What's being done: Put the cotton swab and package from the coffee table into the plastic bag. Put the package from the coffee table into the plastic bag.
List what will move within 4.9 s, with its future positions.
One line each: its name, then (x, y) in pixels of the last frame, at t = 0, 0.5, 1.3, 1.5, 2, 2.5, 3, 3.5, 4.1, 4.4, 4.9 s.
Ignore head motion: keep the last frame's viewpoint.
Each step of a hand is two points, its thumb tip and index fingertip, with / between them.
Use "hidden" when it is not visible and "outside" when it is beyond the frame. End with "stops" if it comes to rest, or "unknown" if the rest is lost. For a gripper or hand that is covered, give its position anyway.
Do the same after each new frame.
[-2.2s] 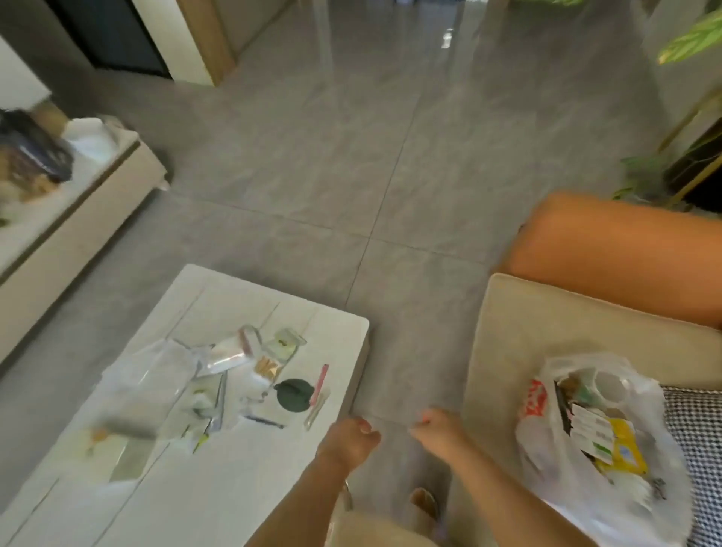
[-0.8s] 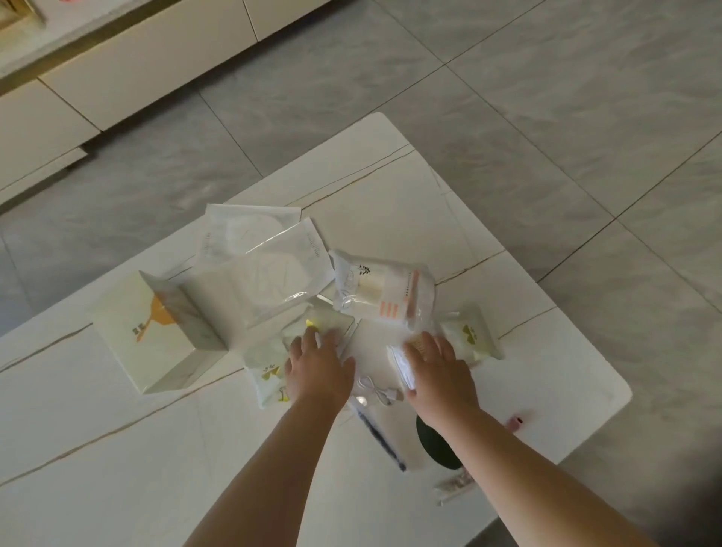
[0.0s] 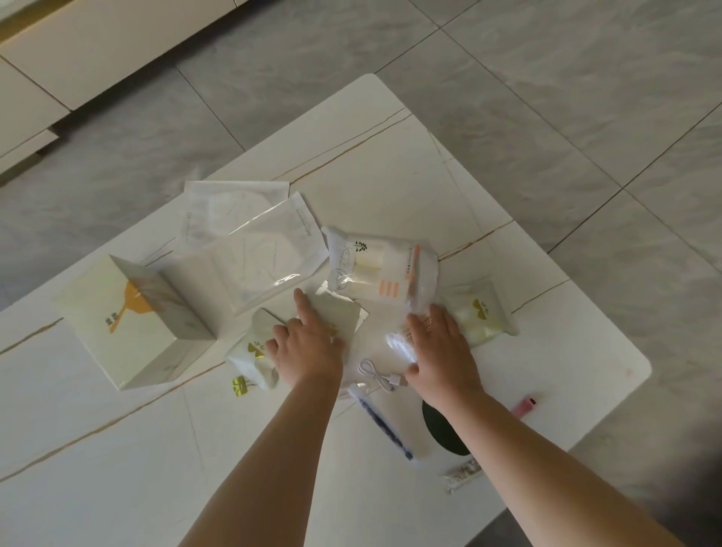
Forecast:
pale green snack packet: (332, 316) (379, 331) outside outside outside outside stops
small cotton swab pack: (406, 344) (450, 338) outside outside outside outside stops
pale green snack packet: (256, 350) (256, 350) (256, 350) (256, 350) (256, 350) (256, 350) (256, 350) (256, 350) (256, 350) (271, 333) (280, 338)
flat white and clear package: (323, 336) (323, 336) (323, 336) (323, 336) (323, 336) (323, 336) (323, 336) (323, 336) (323, 336) (323, 336) (329, 320)
left hand: (337, 335)/(291, 289) (390, 342)/(340, 288) outside outside unknown
right hand: (407, 357)/(408, 313) (440, 352)/(450, 328) outside outside unknown

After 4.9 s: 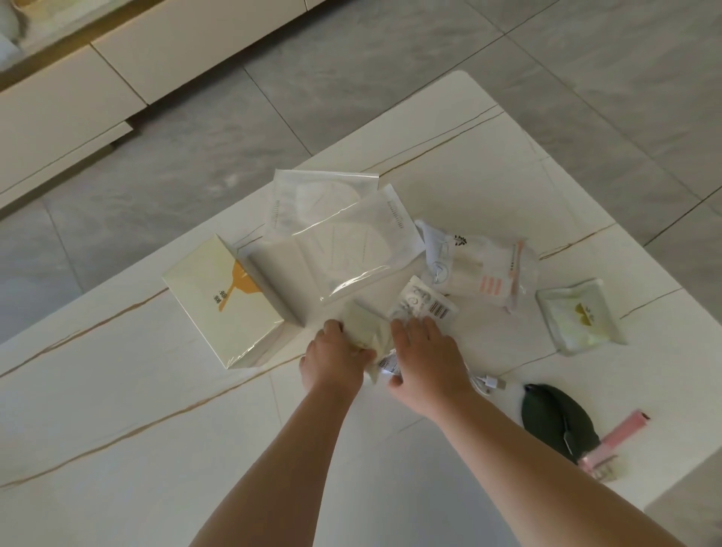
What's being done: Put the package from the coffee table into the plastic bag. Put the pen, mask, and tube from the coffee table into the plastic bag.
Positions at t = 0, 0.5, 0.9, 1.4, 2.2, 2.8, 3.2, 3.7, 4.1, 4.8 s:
pale green snack packet: (364, 332) (389, 304) (619, 406) hidden hidden hidden hidden hidden hidden hidden
flat white and clear package: (416, 316) (466, 342) outside hidden hidden hidden hidden hidden hidden hidden
left hand: (371, 349)/(343, 329) (400, 311)/(390, 308) outside/(713, 466) unknown
right hand: (393, 366)/(398, 313) (505, 334)/(493, 314) outside unknown

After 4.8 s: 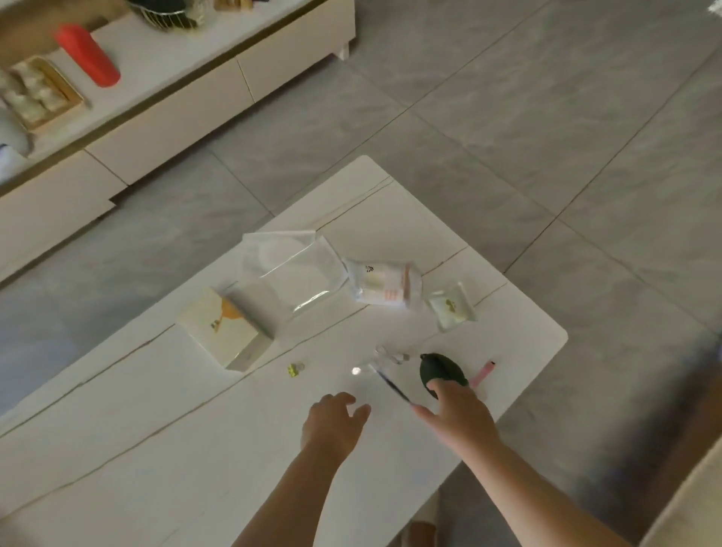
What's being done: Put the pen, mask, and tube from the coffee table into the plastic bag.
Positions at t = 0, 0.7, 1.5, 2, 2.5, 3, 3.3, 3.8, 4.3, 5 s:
dark blue pen: (394, 386) (394, 386) (385, 384) (398, 363) (420, 354) (421, 356) (432, 345) (498, 355) outside outside
coiled white cable: (389, 355) (382, 356) (480, 372) (469, 366) (464, 402) (479, 401) (499, 399) (678, 493) outside outside
pink tube: (482, 374) (482, 374) (473, 384) (465, 362) (460, 404) (469, 400) (486, 392) (621, 461) outside outside
slim clear sachet: (462, 409) (462, 409) (462, 409) (462, 409) (451, 414) (457, 396) (474, 389) (622, 456) outside outside
green avocado eye mask: (442, 373) (442, 373) (442, 373) (442, 373) (443, 378) (441, 374) (447, 365) (534, 397) outside outside
left hand: (368, 400)/(356, 394) (365, 363)/(360, 355) (397, 378)/(377, 380) (407, 365)/(396, 368) (435, 368)/(417, 363) (437, 370)/(423, 369) (444, 359)/(431, 350) (544, 399)/(525, 366) outside outside
right hand: (412, 397)/(427, 382) (385, 354)/(387, 348) (476, 369)/(488, 362) (470, 367)/(473, 371) (463, 406)/(466, 394) (468, 408)/(479, 413) (482, 395)/(492, 415) (633, 478)/(633, 470) outside outside

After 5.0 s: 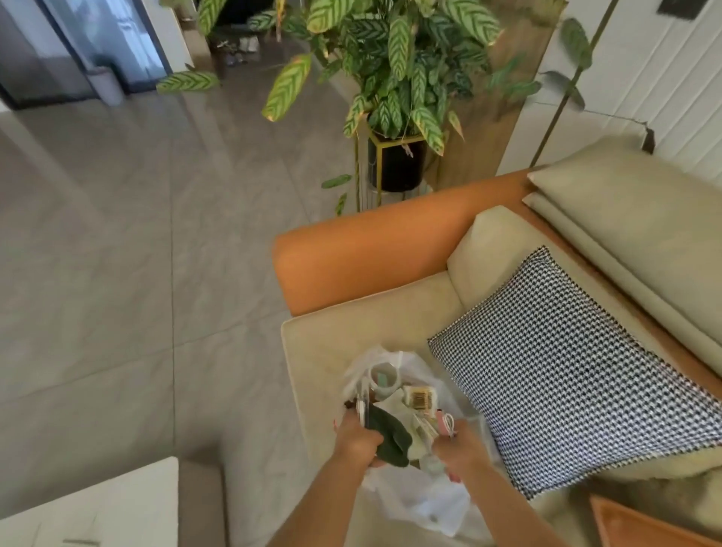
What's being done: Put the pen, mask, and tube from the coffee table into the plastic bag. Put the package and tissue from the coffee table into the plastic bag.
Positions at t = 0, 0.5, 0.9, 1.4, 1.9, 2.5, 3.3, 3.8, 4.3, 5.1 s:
dark blue pen: (364, 408) (403, 385) stops
coiled white cable: (448, 424) (417, 431) hidden hidden hidden hidden hidden hidden hidden hidden
pink tube: (444, 434) (422, 417) (422, 417) (422, 417) hidden hidden hidden hidden hidden hidden
green avocado eye mask: (389, 435) (380, 407) stops
white wrapped tissue pack: outside outside outside outside outside outside outside outside outside (138, 536)
left hand: (376, 441)/(370, 413) (398, 423)/(376, 403) (362, 464)/(354, 450) outside outside outside outside outside outside outside
right hand: (440, 440)/(440, 432) (427, 432)/(437, 412) (392, 462)/(396, 447) outside outside outside outside outside outside/(82, 538) outside/(112, 511)

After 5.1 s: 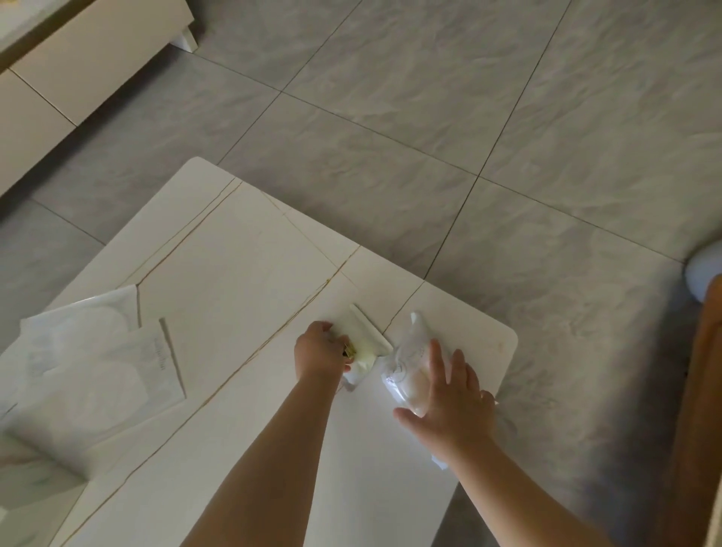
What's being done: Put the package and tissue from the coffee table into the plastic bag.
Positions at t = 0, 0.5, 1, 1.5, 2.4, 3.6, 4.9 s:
yellow binder clip: (346, 353) hidden hidden hidden hidden outside hidden
white wrapped tissue pack: (420, 381) (415, 382) (419, 438) outside hidden outside outside
pale green snack packet: (361, 342) (358, 345) (364, 385) outside hidden outside outside
left hand: (337, 335)/(330, 323) (348, 360)/(323, 339) (350, 386)/(344, 392) outside unknown
right hand: (393, 402)/(434, 336) (405, 402)/(435, 338) (403, 435)/(447, 372) outside unknown

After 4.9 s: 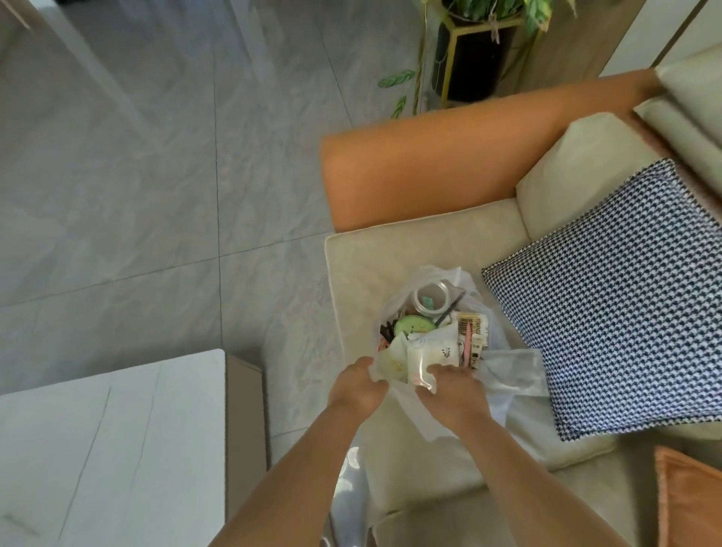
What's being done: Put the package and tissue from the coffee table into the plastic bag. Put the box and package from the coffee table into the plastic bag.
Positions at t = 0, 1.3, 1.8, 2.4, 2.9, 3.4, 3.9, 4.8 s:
clear flat packages with white pads: outside outside outside outside outside outside outside (21, 540)
left hand: (384, 378)/(370, 355) outside outside outside outside outside outside outside
right hand: (419, 382)/(428, 367) outside outside outside outside outside outside/(1, 536) (37, 511)/(36, 516)

